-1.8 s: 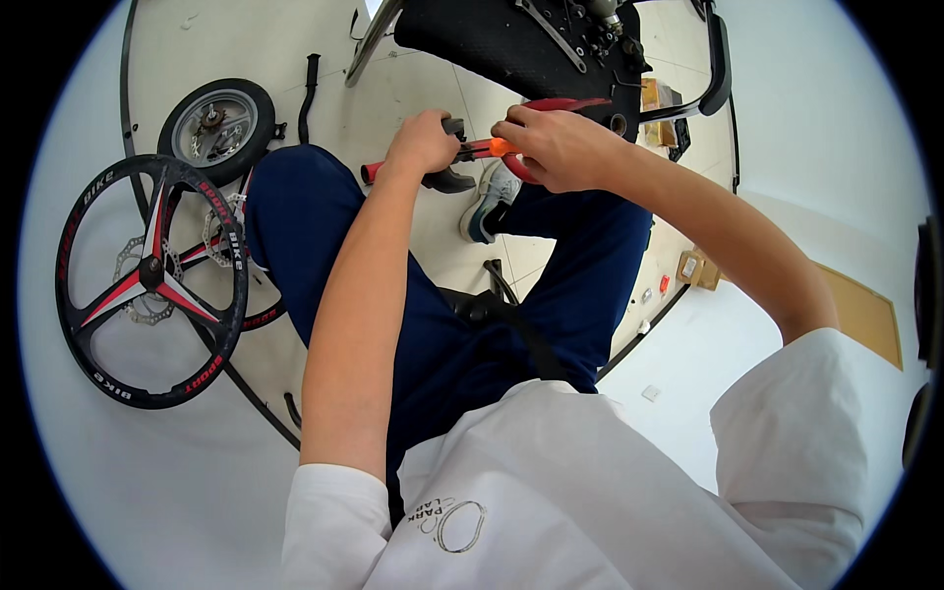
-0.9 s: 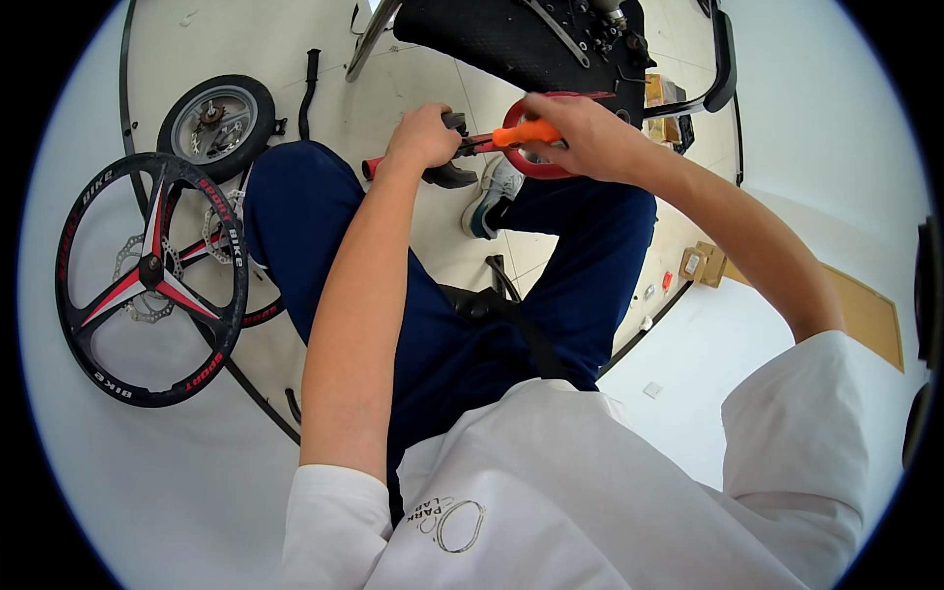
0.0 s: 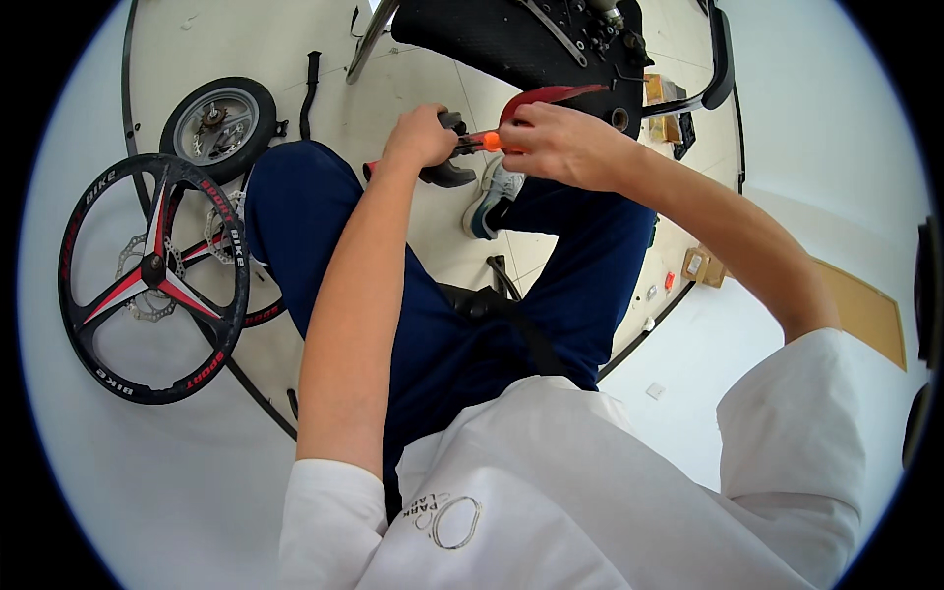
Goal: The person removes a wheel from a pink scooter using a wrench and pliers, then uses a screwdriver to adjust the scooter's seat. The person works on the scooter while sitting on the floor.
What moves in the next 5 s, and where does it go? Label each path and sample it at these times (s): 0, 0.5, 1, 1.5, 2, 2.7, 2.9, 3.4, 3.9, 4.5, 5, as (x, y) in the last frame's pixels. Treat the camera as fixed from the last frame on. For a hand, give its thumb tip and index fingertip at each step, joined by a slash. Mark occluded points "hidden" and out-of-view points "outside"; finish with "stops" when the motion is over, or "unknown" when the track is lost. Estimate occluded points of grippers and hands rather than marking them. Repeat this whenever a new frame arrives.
pink bike frame with black saddle: (478, 142) (483, 143) (477, 149) (481, 143) (477, 143) (484, 145) (484, 142) (510, 128) stops
orange-handled screwdriver: (491, 140) (502, 141) (490, 138) (500, 141) (494, 142) (507, 126) (523, 117) (468, 143) stops
right hand: (531, 158)/(508, 154) (518, 147)/(527, 135) (515, 148)/(511, 135) (511, 149)/(516, 134) (514, 152)/(517, 145) (516, 136)/(516, 116) (502, 133)/(507, 120) (459, 155)/(468, 148) stops

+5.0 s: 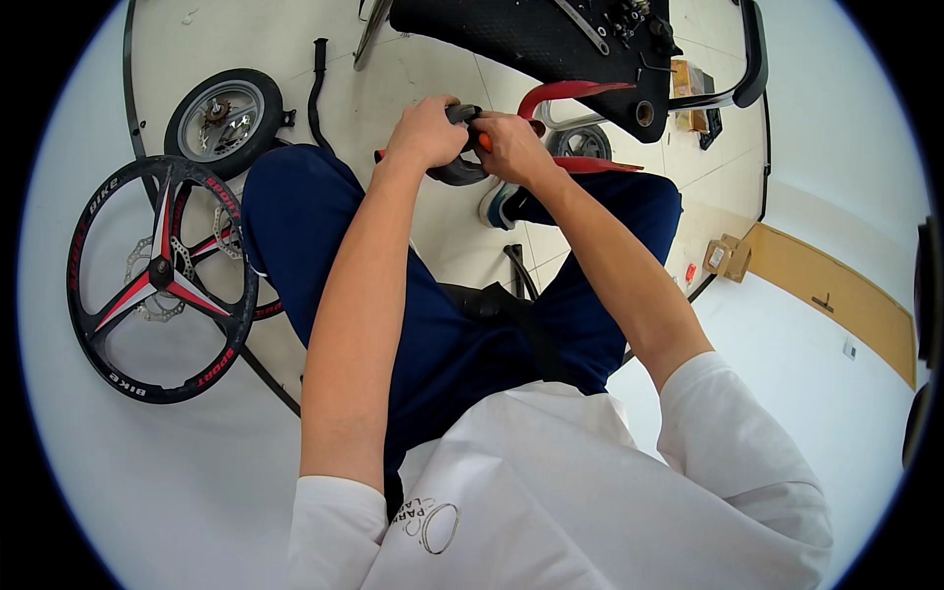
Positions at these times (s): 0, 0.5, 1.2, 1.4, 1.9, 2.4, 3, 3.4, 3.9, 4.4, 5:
pink bike frame with black saddle: (528, 114) (528, 114) (528, 126) (529, 129) (521, 134) (526, 119) (492, 140) (490, 139) (490, 141) (493, 139) (498, 138)
orange-handled screwdriver: (484, 142) (483, 140) (487, 147) (483, 149) (477, 150) (518, 144) (528, 132) (529, 130) (531, 132) stops
right hand: (479, 150)/(477, 138) (480, 148)/(478, 139) (479, 153)/(476, 143) (476, 154)/(472, 145) (463, 154)/(465, 145) (503, 150)/(511, 130) (538, 131)/(549, 115) (540, 128)/(551, 112) (542, 129)/(555, 119) (544, 130)/(555, 114) (551, 120)/(562, 107)

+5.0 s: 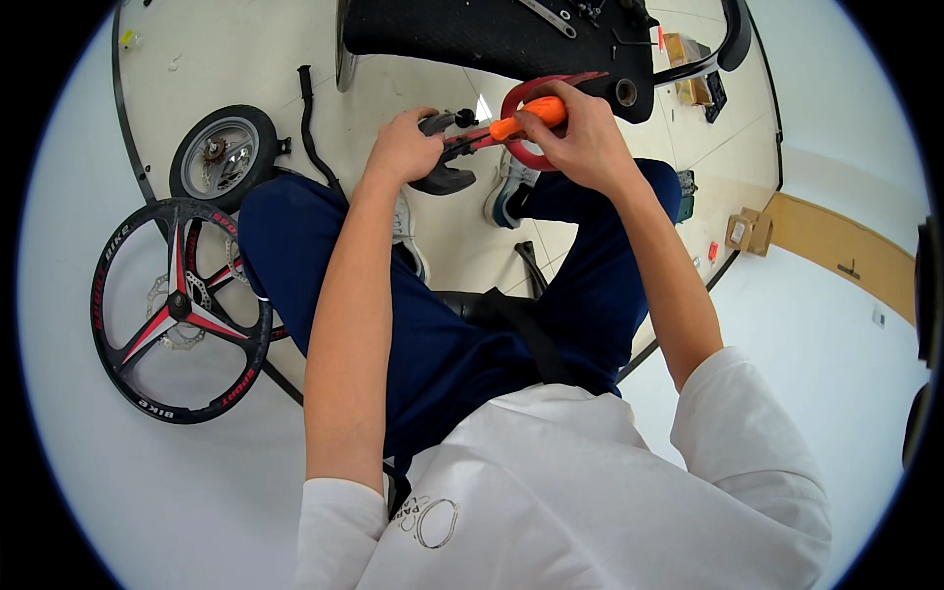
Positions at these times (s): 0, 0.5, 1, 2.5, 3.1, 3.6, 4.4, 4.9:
pink bike frame with black saddle: (481, 140) (486, 139) (485, 139) (475, 136) (484, 148) (506, 104) (460, 144) (479, 140)
orange-handled screwdriver: (507, 127) (511, 121) (511, 121) (477, 149) (482, 138) (463, 157) (458, 150) (491, 138)
left hand: (439, 135)/(431, 113) (441, 134)/(433, 114) (441, 135)/(433, 113) (446, 133)/(438, 114) (429, 130)/(449, 117) (423, 120)/(439, 111) (429, 118)/(427, 96) (432, 117)/(429, 97)
right hand: (519, 117)/(532, 100) (530, 104)/(539, 96) (530, 107)/(537, 98) (496, 148)/(507, 115) (486, 131)/(522, 110) (485, 175)/(492, 142) (490, 153)/(487, 128) (497, 125)/(530, 130)

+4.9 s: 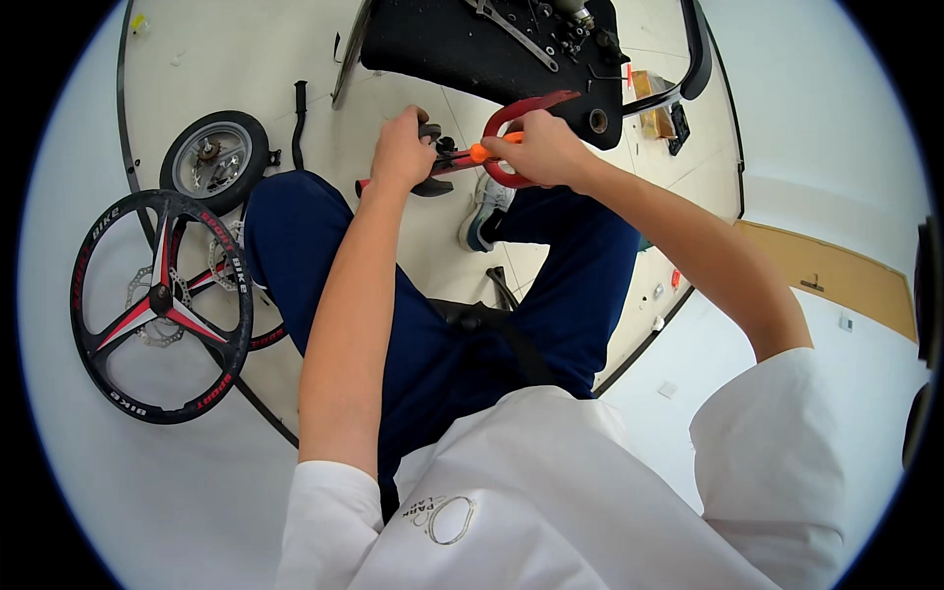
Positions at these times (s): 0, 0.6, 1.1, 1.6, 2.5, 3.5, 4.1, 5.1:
pink bike frame with black saddle: (463, 161) (472, 157) (495, 159) (648, 107) (722, 66) (603, 30) (599, 41) (607, 40)
orange-handled screwdriver: (482, 152) (635, 113) (544, 55) (554, 59) stops
black hex key: hidden hidden hidden (574, 74) (657, 100) hidden hidden hidden
left hand: (422, 138)/(420, 119) (408, 164)/(388, 162) (358, 211)/(330, 185) (440, 259)/(411, 181) (660, 28)/outside (493, 65)/(511, 19) (500, 70)/(497, 27) (500, 62)/(529, 18)
right hand: (486, 143)/(512, 151) (632, 132)/(633, 126) (535, 79)/(542, 62) (576, 83)/(576, 75) (655, 105)/(652, 100) (584, 49)/(585, 52) (564, 56)/(573, 53) (550, 61)/(559, 50)

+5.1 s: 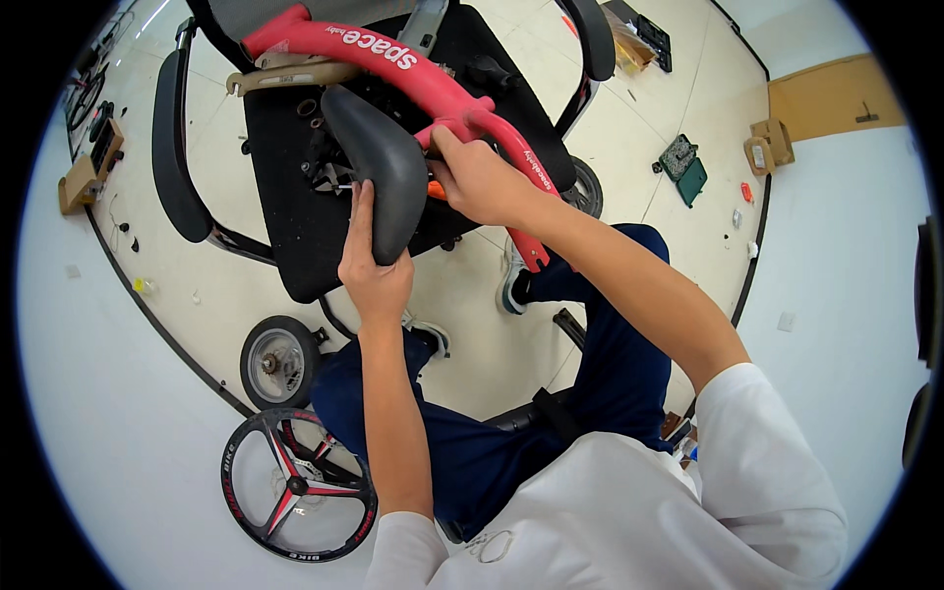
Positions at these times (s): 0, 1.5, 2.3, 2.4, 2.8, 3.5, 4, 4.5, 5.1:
left hand: (389, 226)/(364, 178) (382, 226)/(364, 168) (473, 205)/(460, 191) (471, 211)/(464, 197) (416, 227)/(431, 229) (392, 243)/(413, 248) (385, 238)/(410, 250) (395, 241)/(416, 253) (395, 245)/(401, 246)
right hand: (433, 174)/(433, 151) (435, 180)/(434, 168) (419, 170)/(428, 177) (422, 167)/(431, 176) (418, 159)/(401, 178) (418, 160)/(404, 175) (416, 159)/(399, 179) (415, 155)/(403, 179) (417, 156)/(406, 173)

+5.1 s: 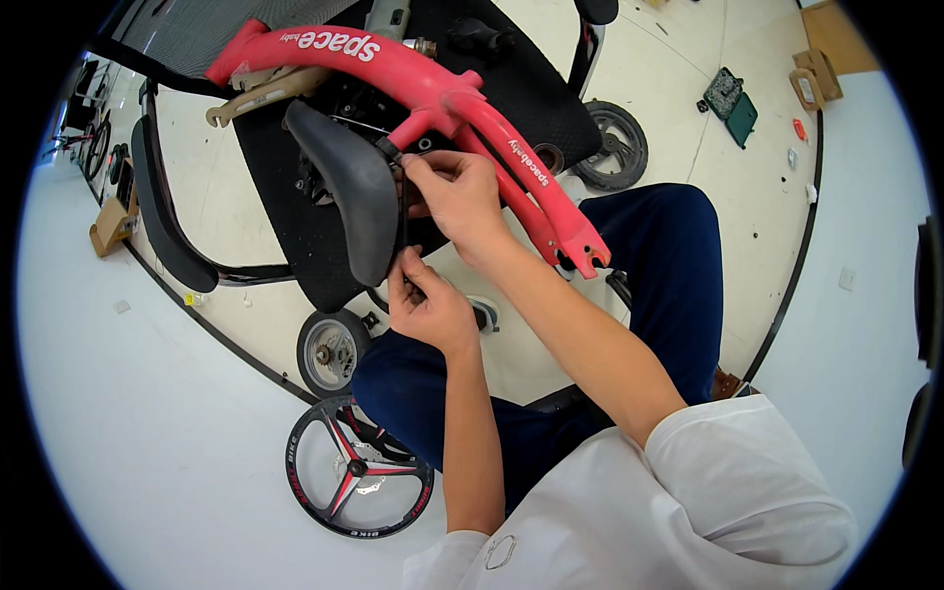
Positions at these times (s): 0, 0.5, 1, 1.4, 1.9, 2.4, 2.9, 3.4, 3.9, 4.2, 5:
black hex key: (404, 211) (400, 220) (427, 206) (419, 205) (416, 216) (428, 217) (449, 251) (454, 253) hidden hidden hidden
left hand: (403, 251)/(413, 248) (399, 253)/(427, 255) (435, 246)/(447, 242) (423, 247)/(453, 245) (424, 247)/(456, 248) (434, 238)/(472, 245) (434, 257)/(426, 263) (395, 234)/(336, 178) (389, 232)/(330, 173) (385, 229)/(330, 172) (381, 223)/(337, 160)
right hand: (405, 156)/(399, 174) (396, 159)/(393, 173) (413, 150)/(406, 170) (411, 147)/(404, 167) (401, 157)/(406, 169) (407, 153)/(415, 177) (411, 154)/(411, 189) (399, 219)/(396, 203) (445, 193)/(437, 173) (461, 194)/(456, 168) (498, 172)/(454, 106)

